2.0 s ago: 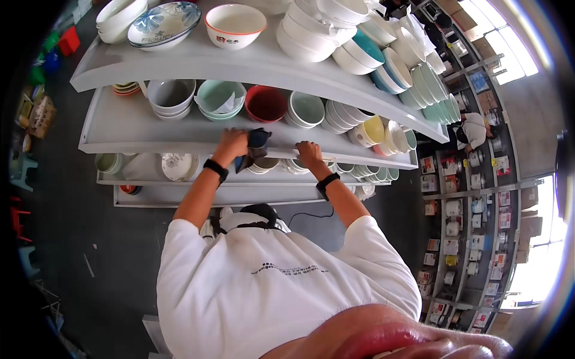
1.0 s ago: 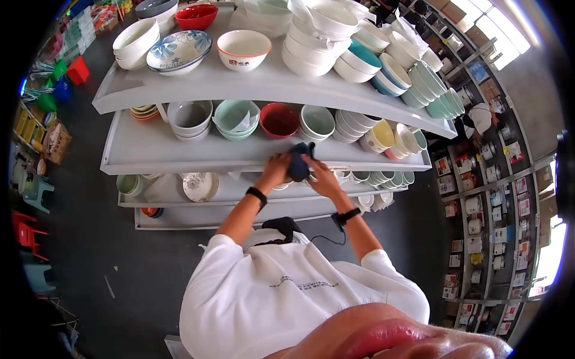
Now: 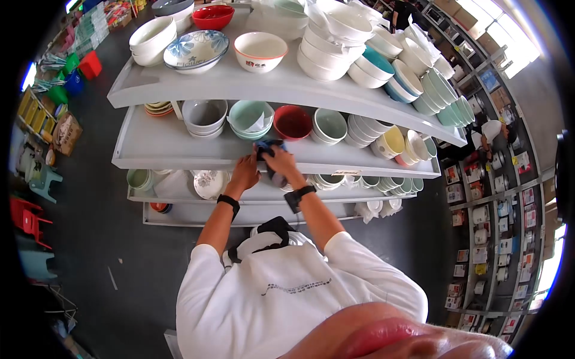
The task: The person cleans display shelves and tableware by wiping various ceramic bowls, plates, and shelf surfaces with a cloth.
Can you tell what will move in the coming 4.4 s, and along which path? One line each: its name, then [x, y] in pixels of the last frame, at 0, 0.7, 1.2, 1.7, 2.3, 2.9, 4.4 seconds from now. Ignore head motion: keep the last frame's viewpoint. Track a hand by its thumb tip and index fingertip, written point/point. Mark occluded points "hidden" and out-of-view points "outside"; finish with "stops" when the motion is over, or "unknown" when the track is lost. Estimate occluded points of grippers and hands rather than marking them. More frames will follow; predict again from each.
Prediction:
blue and gray cleaning cloth: [269, 153] [297, 151] [310, 164] [243, 163] [393, 192] [405, 177] [446, 176]
left hand: [257, 173]/[252, 144] [256, 170]/[251, 141] [306, 177]/[308, 155] [246, 172]/[246, 153] [387, 196]/[395, 187] [400, 184]/[405, 181] [443, 172]/[443, 168]
right hand: [265, 155]/[274, 148] [296, 161]/[302, 154] [314, 179]/[321, 161] [340, 188]/[342, 174] [387, 205]/[395, 189] [401, 195]/[403, 186] [450, 181]/[449, 180]

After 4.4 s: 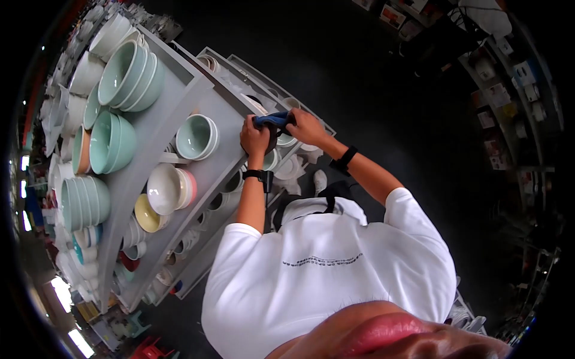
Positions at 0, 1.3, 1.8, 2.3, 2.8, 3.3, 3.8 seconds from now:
blue and gray cleaning cloth: [273, 125] [252, 130] [245, 120] [247, 124] [241, 131] [244, 124] [243, 135]
left hand: [263, 124]/[256, 118] [261, 140]/[250, 133] [267, 136]/[257, 127] [262, 140]/[259, 135] [258, 145]/[251, 141] [263, 141]/[260, 125] [256, 152]/[249, 140]
right hand: [286, 128]/[290, 118] [258, 129]/[272, 120] [260, 125]/[256, 110] [262, 129]/[264, 124] [257, 141]/[262, 132] [258, 140]/[262, 123] [258, 145]/[262, 133]

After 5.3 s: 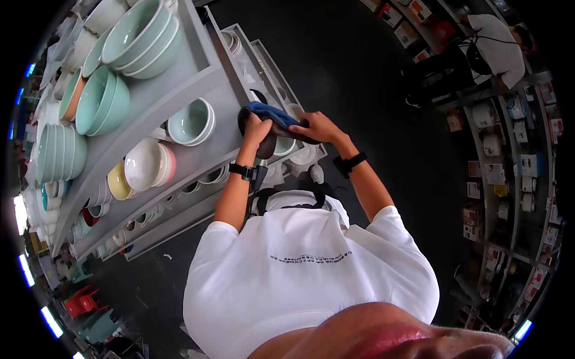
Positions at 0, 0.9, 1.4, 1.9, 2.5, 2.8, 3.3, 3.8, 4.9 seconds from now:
blue and gray cleaning cloth: [274, 122] [247, 115] [237, 111] [240, 111] [246, 93] [233, 61] [216, 62] [208, 68] [205, 48]
left hand: [270, 118]/[262, 110] [244, 117]/[250, 117] [246, 117]/[248, 116] [255, 118]/[243, 116] [253, 107]/[236, 107] [236, 77]/[231, 82] [236, 69]/[228, 69] [232, 64]/[222, 62] [222, 49]/[207, 49]
right hand: [291, 129]/[303, 127] [265, 124]/[259, 115] [246, 97]/[243, 94] [264, 91]/[262, 92] [285, 78]/[283, 82] [264, 43]/[262, 50] [237, 58]/[225, 55] [229, 59]/[219, 61] [221, 40]/[212, 41]

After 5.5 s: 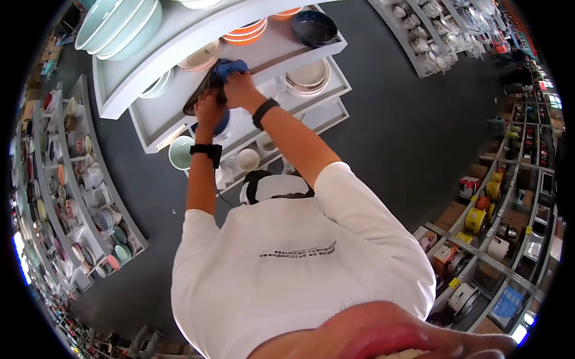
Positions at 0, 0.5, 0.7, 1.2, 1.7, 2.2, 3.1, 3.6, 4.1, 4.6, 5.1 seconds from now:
blue and gray cleaning cloth: [218, 78] [270, 54] [242, 65] [243, 63] [272, 56] [283, 59] [351, 53] [334, 23] [331, 20] [345, 37] [351, 59]
left hand: [226, 101]/[220, 89] [269, 67]/[270, 62] [240, 83]/[238, 76] [242, 81]/[237, 79] [271, 78]/[262, 67] [280, 79]/[269, 64] [345, 64]/[345, 57] [301, 33]/[286, 34] [298, 37]/[290, 32] [299, 39]/[286, 34] [307, 47]/[294, 27]
right hand: [231, 99]/[233, 88] [282, 64]/[284, 64] [256, 76]/[258, 75] [251, 78]/[250, 71] [285, 78]/[281, 64] [305, 89]/[302, 80] [355, 55]/[354, 43] [338, 40]/[334, 24] [335, 31]/[331, 28] [339, 34]/[336, 34] [343, 50]/[338, 45]

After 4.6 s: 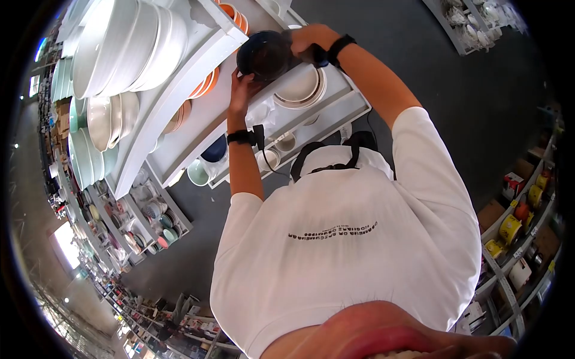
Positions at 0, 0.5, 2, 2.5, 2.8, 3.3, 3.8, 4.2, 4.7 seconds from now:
blue and gray cleaning cloth: [310, 52] [304, 98] [235, 104] [220, 111] [196, 134] [236, 98] [212, 126] [257, 88] [225, 116]
dark navy ceramic bowl: [264, 56] [267, 54] [268, 54] [268, 54] [268, 54] [268, 54] [268, 54] [268, 53] [253, 75]
left hand: [252, 75]/[244, 67] [259, 86]/[237, 70] [245, 118]/[232, 108] [231, 129]/[219, 121] [209, 146]/[196, 142] [249, 114]/[234, 104] [220, 138]/[198, 132] [271, 104]/[243, 90] [232, 131]/[215, 120]
right hand: [299, 52]/[299, 50] [284, 95]/[291, 78] [267, 129]/[247, 112] [241, 131]/[224, 121] [220, 150]/[204, 146] [255, 119]/[244, 102] [293, 60]/[300, 56] [284, 54]/[286, 59] [277, 73]/[278, 77]

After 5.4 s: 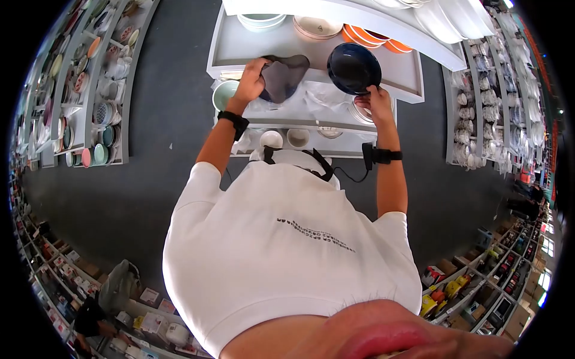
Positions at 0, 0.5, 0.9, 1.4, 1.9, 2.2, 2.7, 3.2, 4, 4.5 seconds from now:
blue and gray cleaning cloth: [282, 77] [249, 97] [246, 85] [241, 84] [275, 99] [352, 78] [356, 81] [373, 87] [387, 90] [357, 83]
dark navy ceramic bowl: [354, 69] [266, 48] [236, 42] [232, 43] [305, 57] [389, 74] [401, 67] [396, 67] [415, 74] [412, 74]
left hand: [263, 75]/[269, 63] [229, 76]/[242, 73] [219, 65]/[220, 62] [217, 61]/[213, 60] [270, 70]/[270, 66] [361, 65]/[360, 52] [344, 56]/[343, 50] [379, 83]/[366, 69] [388, 95]/[391, 77] [356, 87]/[363, 71]
right hand: [368, 85]/[361, 89] [287, 56]/[286, 59] [254, 45]/[259, 48] [248, 46]/[255, 52] [322, 70]/[319, 71] [398, 91]/[392, 92] [409, 78]/[403, 80] [404, 77]/[398, 78] [417, 86]/[411, 89] [413, 84]/[407, 86]

